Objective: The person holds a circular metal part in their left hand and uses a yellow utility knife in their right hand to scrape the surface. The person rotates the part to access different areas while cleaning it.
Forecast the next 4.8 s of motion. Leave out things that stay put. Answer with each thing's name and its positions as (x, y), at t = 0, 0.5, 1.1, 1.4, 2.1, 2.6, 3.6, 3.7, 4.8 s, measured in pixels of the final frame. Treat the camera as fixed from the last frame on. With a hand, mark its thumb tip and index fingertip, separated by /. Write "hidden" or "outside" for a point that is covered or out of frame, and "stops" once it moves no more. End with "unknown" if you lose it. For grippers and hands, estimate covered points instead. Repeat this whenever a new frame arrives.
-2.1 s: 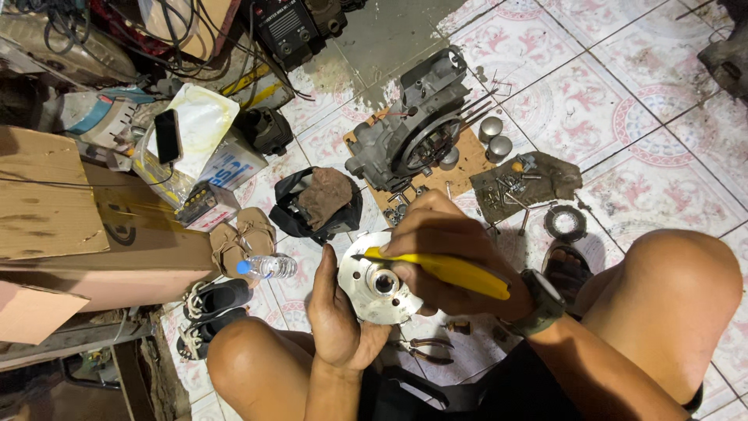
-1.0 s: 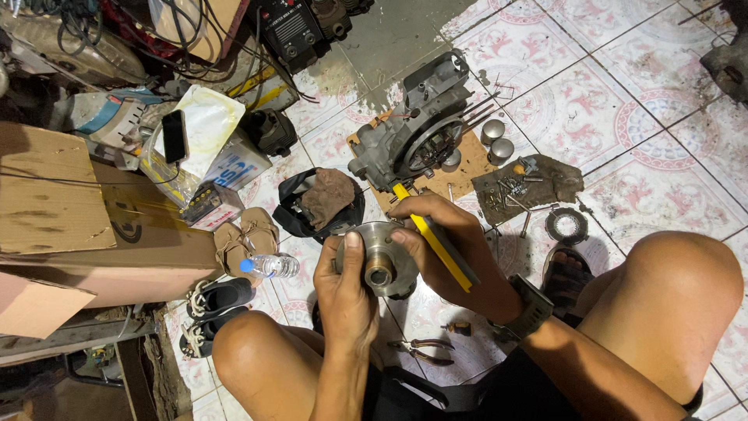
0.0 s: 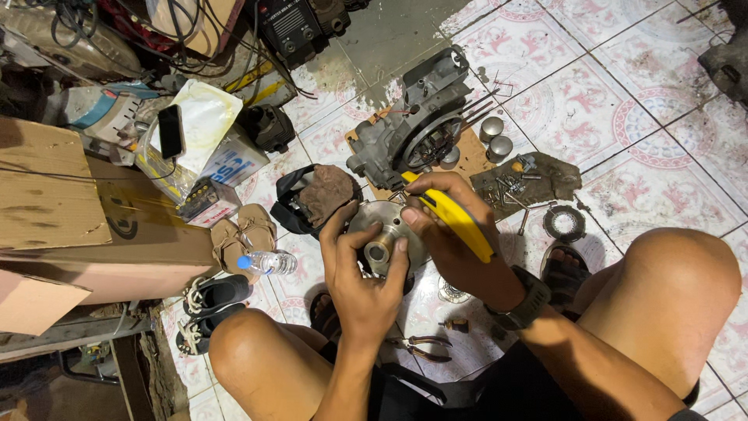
round metal clutch plate: (385, 240) (373, 248) (379, 243) (381, 242) (364, 256) (360, 262) (357, 271) stops
yellow utility knife: (451, 218) (435, 232) (450, 216) (455, 215) (489, 231) (465, 266) (433, 284) stops
left hand: (406, 246)/(379, 235) (325, 252)/(363, 248) (375, 259)/(352, 227) (401, 255)/(372, 229) (342, 242)/(379, 218) (292, 251)/(366, 223) (311, 242)/(379, 226) (312, 243)/(375, 230) (318, 244)/(381, 230)
right hand: (411, 213)/(414, 194) (401, 225)/(400, 208) (409, 214)/(411, 193) (413, 218)/(416, 194) (465, 222)/(439, 186) (412, 263)/(405, 233) (384, 289)/(379, 265) (378, 297)/(372, 277) (382, 297)/(374, 274)

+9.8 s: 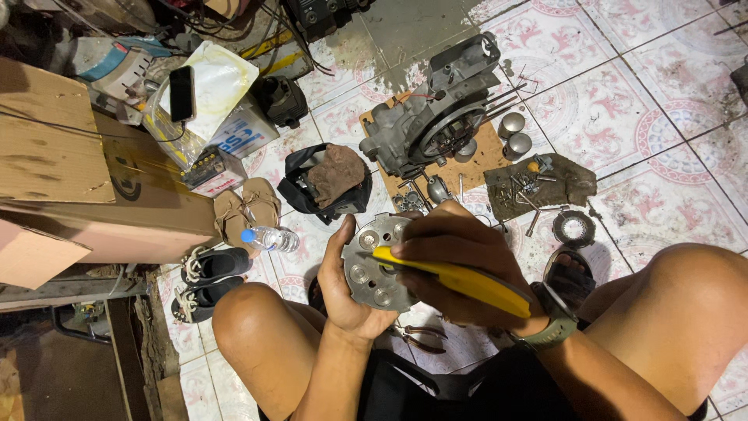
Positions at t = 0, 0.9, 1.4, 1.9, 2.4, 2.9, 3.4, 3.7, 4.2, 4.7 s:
left hand: (350, 225)/(409, 227) (354, 223)/(404, 235) (355, 223)/(406, 236) (357, 224)/(403, 245) (355, 225)/(412, 224) (354, 227)/(399, 221) (364, 241)/(405, 214) (362, 242)/(403, 221) stops
right hand: (407, 283)/(402, 256) (409, 280)/(404, 255) (404, 281)/(400, 256) (405, 285)/(402, 260) (410, 278)/(408, 249) (418, 263)/(419, 235) (414, 259)/(418, 232) (409, 268)/(412, 243) (405, 274)/(410, 251) (404, 277)/(410, 254)

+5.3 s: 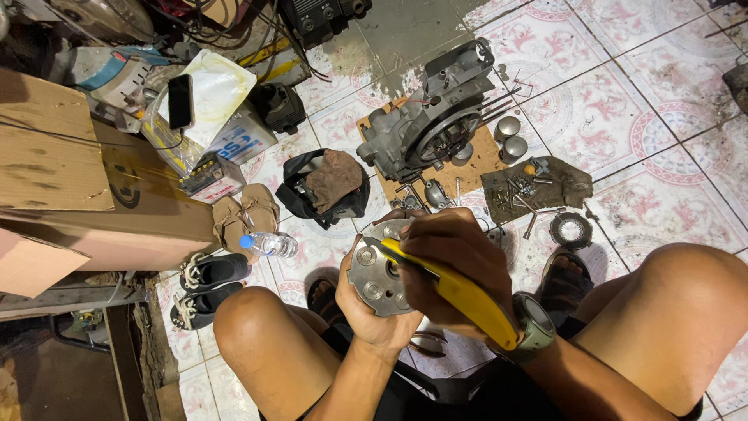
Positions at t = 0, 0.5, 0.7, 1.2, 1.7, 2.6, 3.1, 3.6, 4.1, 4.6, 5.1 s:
left hand: (356, 252)/(405, 221) (354, 252)/(397, 223) (353, 252)/(396, 224) (355, 250)/(397, 220) (356, 253)/(395, 219) (347, 255)/(391, 223) (350, 251)/(395, 216) (341, 254)/(382, 219) (341, 261)/(380, 222) (341, 266)/(381, 224) (342, 266)/(387, 220)

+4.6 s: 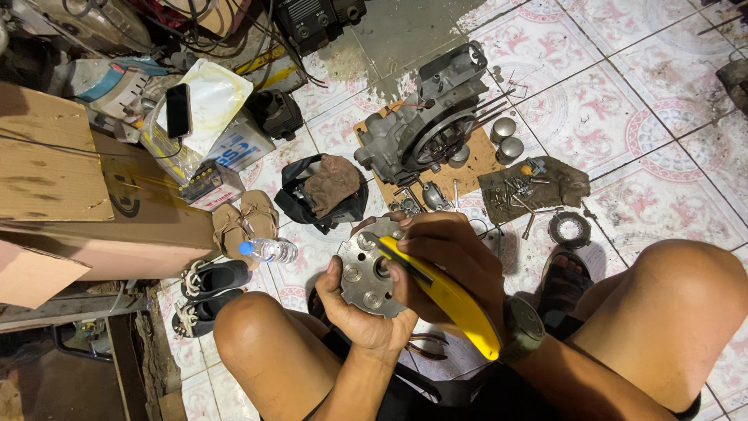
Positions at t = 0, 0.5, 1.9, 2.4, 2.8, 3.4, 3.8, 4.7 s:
yellow utility knife: (442, 294) (444, 294) (443, 294) (443, 295) (442, 295) (441, 297) (434, 304) (463, 287)
left hand: (336, 271)/(375, 228) (336, 271)/(380, 224) (338, 268)/(368, 233) (337, 271)/(366, 237) (340, 271)/(389, 223) (340, 270)/(395, 225) (338, 269)/(385, 229) (330, 257)/(361, 231)
right hand: (396, 276)/(403, 252) (401, 273)/(405, 253) (400, 275)/(405, 252) (400, 276)/(408, 252) (398, 274)/(402, 254) (395, 279)/(402, 258) (388, 289)/(395, 266) (406, 283)/(407, 255)

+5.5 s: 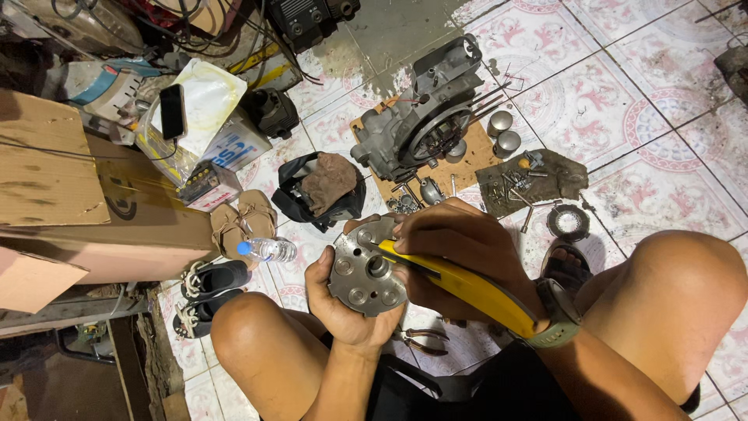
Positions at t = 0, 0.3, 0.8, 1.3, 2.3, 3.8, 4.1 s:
yellow utility knife: (460, 284) (461, 284) (462, 284) (473, 282) (472, 282) (474, 271) (471, 273)
right hand: (401, 281)/(401, 252) (404, 283)/(401, 252) (404, 280)/(402, 252) (412, 270)/(411, 245) (408, 280)/(409, 250) (418, 274)/(414, 239) (412, 270)/(411, 242)

